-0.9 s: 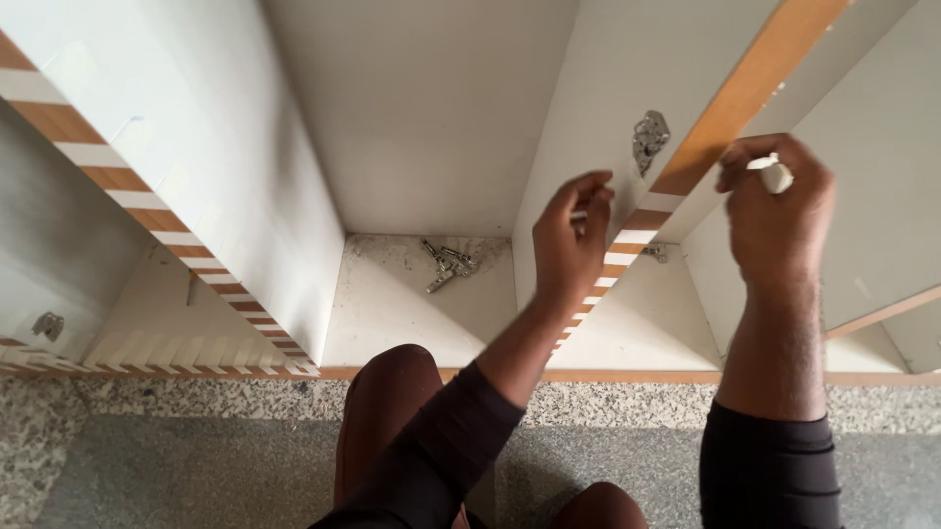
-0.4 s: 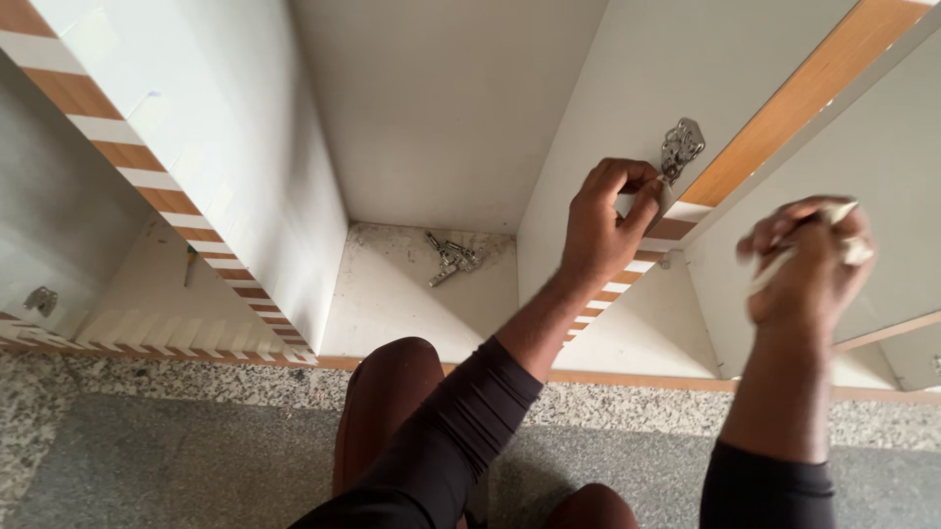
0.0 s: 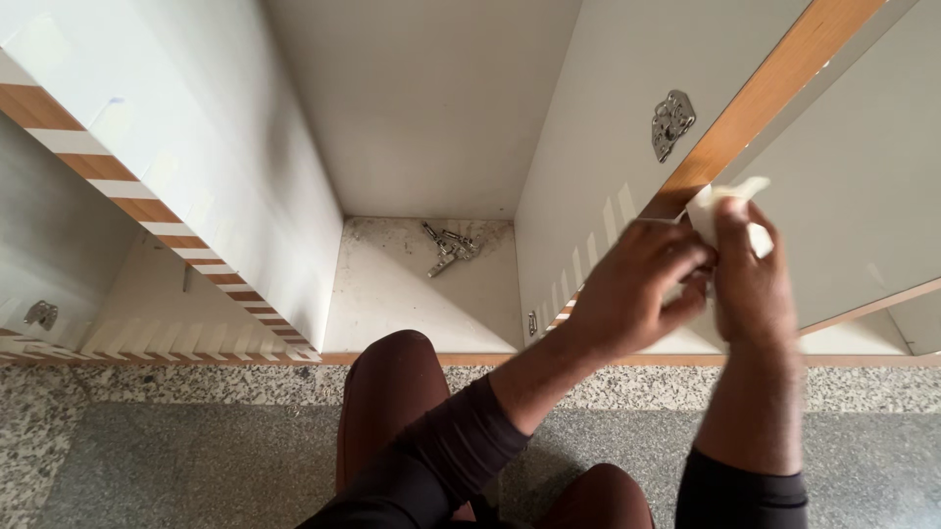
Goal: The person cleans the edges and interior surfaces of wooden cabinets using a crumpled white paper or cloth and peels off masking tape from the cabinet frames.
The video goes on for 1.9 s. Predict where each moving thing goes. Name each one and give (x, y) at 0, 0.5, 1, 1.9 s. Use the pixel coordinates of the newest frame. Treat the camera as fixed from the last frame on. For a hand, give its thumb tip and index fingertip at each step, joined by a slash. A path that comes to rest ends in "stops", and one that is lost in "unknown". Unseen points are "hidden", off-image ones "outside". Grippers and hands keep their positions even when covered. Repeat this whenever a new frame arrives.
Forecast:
crumpled white wad of masking tape: (731, 215) (785, 171) (744, 295) (710, 252)
strip of white masking tape: (654, 226) (654, 226) (699, 253) hidden
left hand: (699, 291)/(699, 265) (623, 198)/(629, 185) (650, 218)/(654, 207) (632, 214)/(635, 203)
right hand: (733, 202)/(708, 208) (782, 173)/(781, 155) (747, 265)/(739, 260) (741, 210)/(718, 218)

